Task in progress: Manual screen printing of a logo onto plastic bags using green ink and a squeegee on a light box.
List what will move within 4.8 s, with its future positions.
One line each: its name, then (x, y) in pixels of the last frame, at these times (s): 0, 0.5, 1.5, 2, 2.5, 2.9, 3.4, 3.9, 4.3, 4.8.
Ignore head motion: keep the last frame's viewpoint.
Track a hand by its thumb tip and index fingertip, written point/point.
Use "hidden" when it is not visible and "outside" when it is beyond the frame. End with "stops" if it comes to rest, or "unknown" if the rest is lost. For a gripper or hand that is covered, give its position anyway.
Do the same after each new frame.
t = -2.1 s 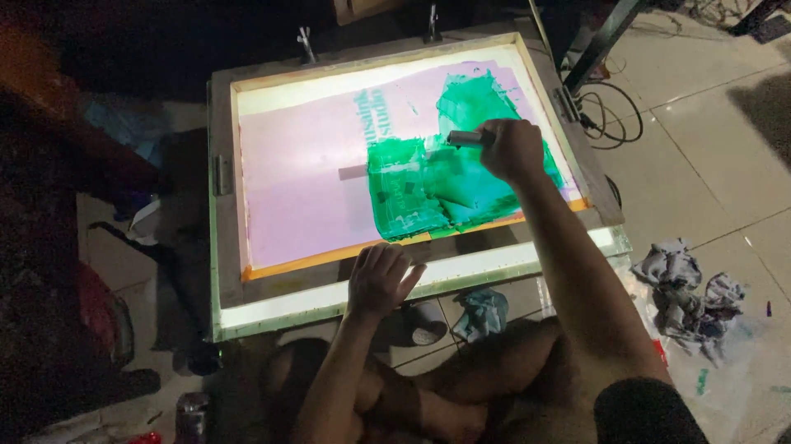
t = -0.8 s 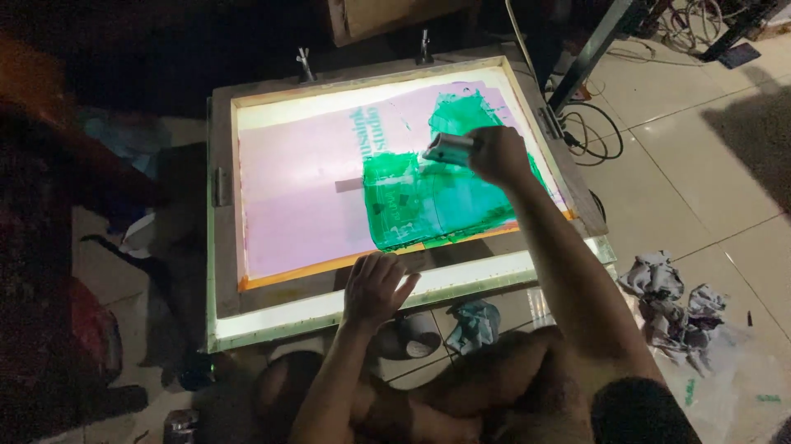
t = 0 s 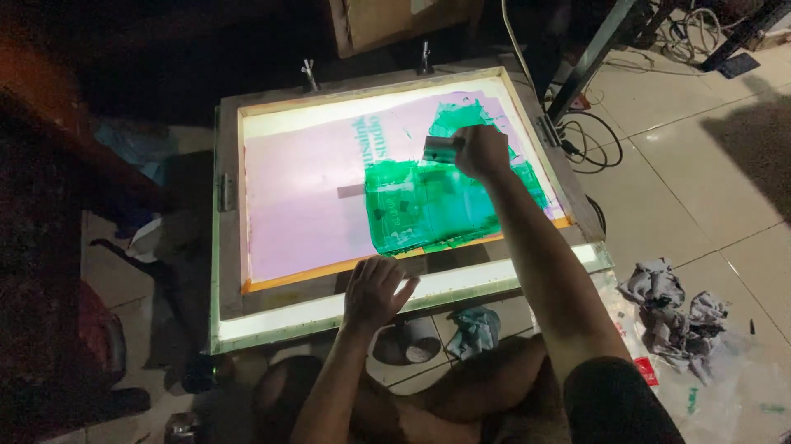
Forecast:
metal-handled squeegee: (447, 150) (450, 212) (395, 176) (395, 165) (394, 202) (404, 224) (418, 248) (479, 204) (495, 218) (492, 228)
left hand: (415, 275)/(401, 276) (414, 275)/(403, 274) (416, 271)/(404, 271) (417, 272)/(404, 271) (415, 275)/(403, 271) (412, 275)/(400, 279) (400, 325)/(385, 331) (328, 357)/(314, 361) (324, 354)/(312, 362) (380, 304)/(368, 294)
right hand: (464, 154)/(455, 145) (466, 211)/(464, 208) (409, 171)/(410, 180) (408, 164)/(407, 171) (408, 199)/(412, 207) (417, 225)/(421, 231) (436, 244)/(431, 242) (489, 215)/(488, 208) (489, 227)/(537, 209) (497, 252)/(545, 230)

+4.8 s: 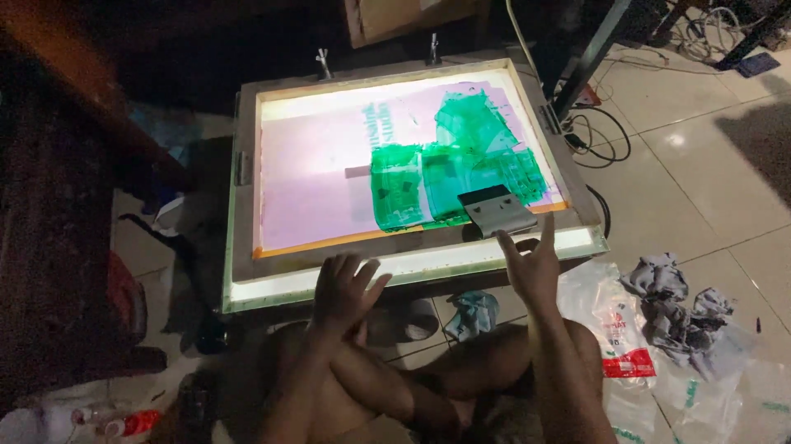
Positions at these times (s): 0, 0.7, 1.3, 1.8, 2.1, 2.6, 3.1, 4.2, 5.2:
metal-handled squeegee: (497, 211) (494, 216) (508, 207) (511, 218) (511, 226) (513, 232) (494, 227) (489, 222) (507, 239)
wooden screen printing frame: (400, 160) (406, 167) (409, 170) (414, 176) (413, 184) (413, 187) (405, 183) (400, 177) (406, 185)
clear plastic bag with green logo: hidden hidden hidden hidden hidden (388, 260) (408, 292) (413, 326) (431, 323)
left hand: (388, 277)/(376, 265) (401, 263)/(395, 259) (396, 258)/(395, 261) (389, 267)/(379, 271) (379, 246)/(357, 245) (378, 265)/(373, 271) (400, 311)/(378, 291) (416, 340)/(421, 334) (424, 296)/(419, 292)
right hand: (500, 233)/(549, 215) (483, 254)/(473, 244) (507, 235)/(496, 215) (512, 248)/(503, 230) (511, 256)/(504, 237) (512, 262)/(502, 244) (486, 263)/(481, 244) (481, 260)/(463, 240) (469, 340)/(448, 331)

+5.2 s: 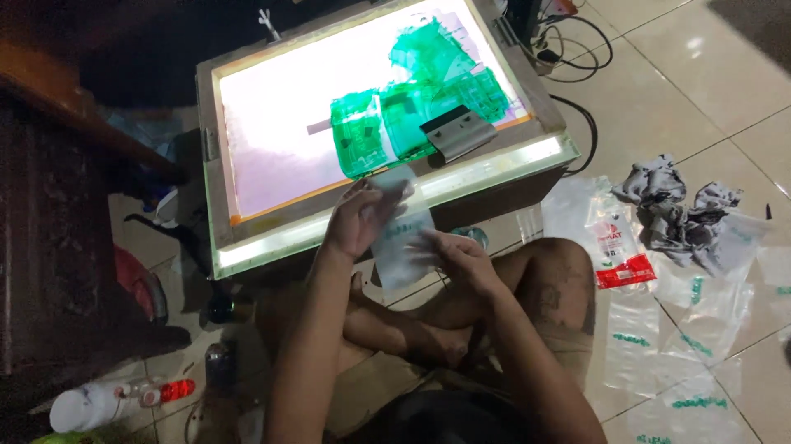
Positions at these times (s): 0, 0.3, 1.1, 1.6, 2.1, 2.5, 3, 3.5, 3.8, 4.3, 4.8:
clear plastic bag with green logo: (402, 231) (442, 238) (702, 399) (704, 428) (693, 443) hidden hidden hidden hidden hidden hidden
blank clear plastic bag: hidden hidden hidden hidden hidden hidden hidden hidden hidden (601, 249) (594, 265)
left hand: (383, 197)/(377, 193) (420, 191)/(444, 224) (722, 364)/(710, 352) (713, 396)/(688, 362) (626, 367)/(641, 351) (436, 330)/(438, 320) (437, 361)/(439, 352) (455, 364)/(457, 355) (456, 368)/(458, 361) (468, 370)/(469, 360) (461, 297)/(459, 283)
right hand: (443, 241)/(422, 237) (471, 261)/(476, 285) (727, 431)/(715, 419) outside outside (642, 310)/(648, 303) (601, 278)/(596, 268) (597, 271)/(613, 266) (619, 277)/(632, 274) (614, 269)/(630, 267) (598, 252)/(605, 240)

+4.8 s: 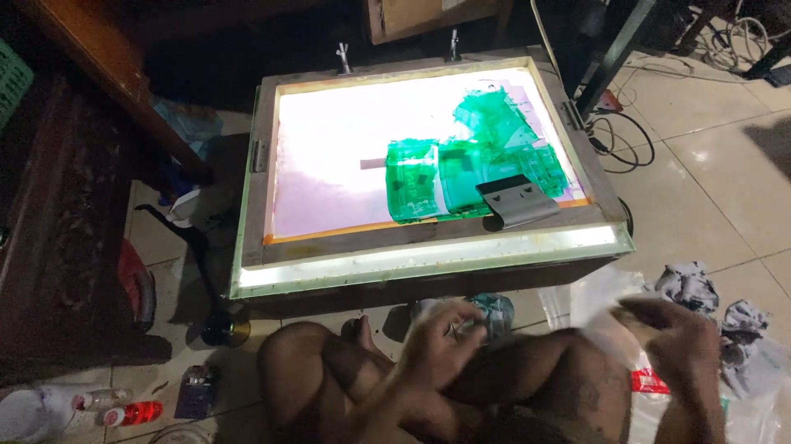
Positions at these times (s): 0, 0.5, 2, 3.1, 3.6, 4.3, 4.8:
blank clear plastic bag: (612, 331) (481, 350) (411, 276) (447, 282) stops
left hand: (479, 339)/(480, 324) (472, 321)/(471, 302) (381, 289)/(385, 285) (400, 308)/(397, 299) (401, 254)/(396, 233) (407, 246)/(402, 243) (409, 243)/(406, 244)
right hand: (617, 318)/(624, 307) (492, 309)/(490, 284) (642, 333)/(673, 321) (495, 270)/(494, 270) (454, 281)/(473, 284) (429, 306)/(439, 260) (426, 288)/(435, 265)

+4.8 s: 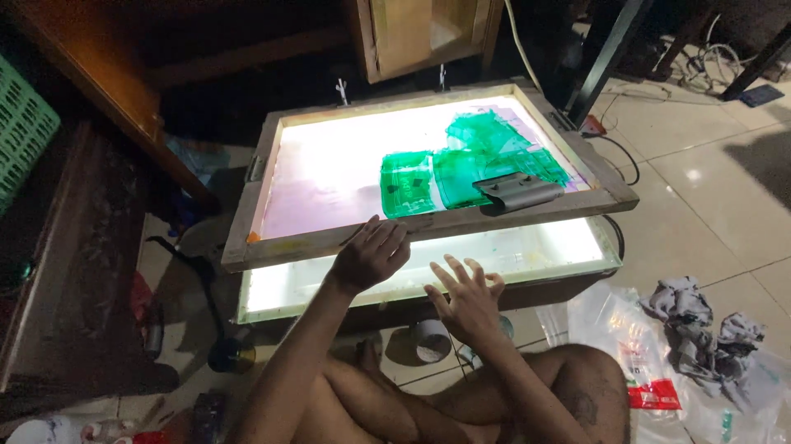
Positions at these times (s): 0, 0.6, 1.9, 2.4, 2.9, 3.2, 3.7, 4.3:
metal-handled squeegee: (518, 190) (518, 190) (518, 190) (518, 190) (518, 190) (518, 190) (518, 190) (490, 127)
blank clear plastic bag: (442, 279) (427, 257) (437, 238) (438, 237) (440, 236) (440, 236) (442, 236) hidden
left hand: (404, 236)/(402, 238) (409, 226)/(404, 232) (410, 221)/(400, 233) (410, 223)/(400, 235) (410, 222)/(399, 235) (410, 222)/(400, 235) (411, 222)/(399, 234) (404, 232)/(390, 242)
right hand: (425, 287)/(432, 266) (405, 270)/(413, 251) (418, 247)/(428, 230) (417, 248)/(429, 231) (417, 248)/(429, 230) (417, 248)/(427, 227) (423, 247)/(431, 230) (500, 168)/(529, 144)

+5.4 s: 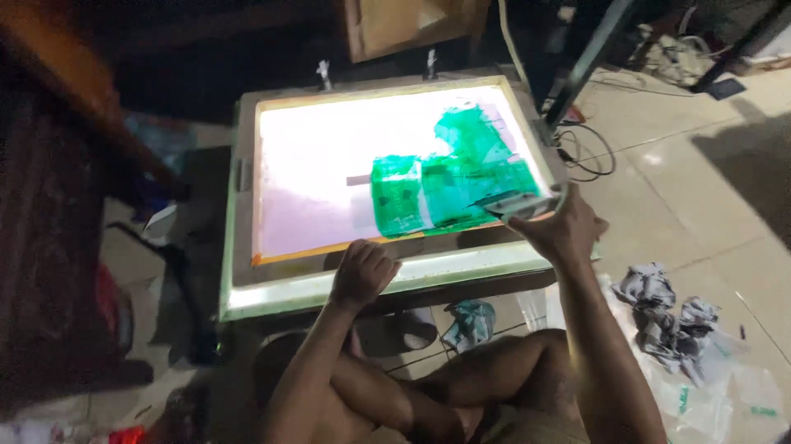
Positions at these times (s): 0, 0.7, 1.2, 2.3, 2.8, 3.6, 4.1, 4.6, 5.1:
small jar of dark ink: (208, 347) (208, 347) (208, 347) (211, 339) (384, 247) (415, 280) (411, 274) (409, 282) (393, 226)
thin stirring stick: hidden hidden (179, 361) (193, 348) (386, 265) (425, 277) (416, 274) (416, 276) (415, 204)
left hand: (397, 261)/(385, 266) (355, 396)/(344, 407) (207, 404)/(188, 387) (204, 352)/(150, 335) (399, 278)/(357, 231) (434, 301)/(402, 260) (425, 296)/(389, 253) (424, 299)/(393, 258) (406, 242)/(375, 204)
right hand: (506, 215)/(555, 188) (451, 272)/(458, 263) (231, 400)/(223, 391) (243, 388)/(237, 367) (403, 293)/(405, 276) (438, 290)/(434, 275) (431, 285)/(421, 271) (426, 285)/(418, 271) (431, 197)/(426, 196)

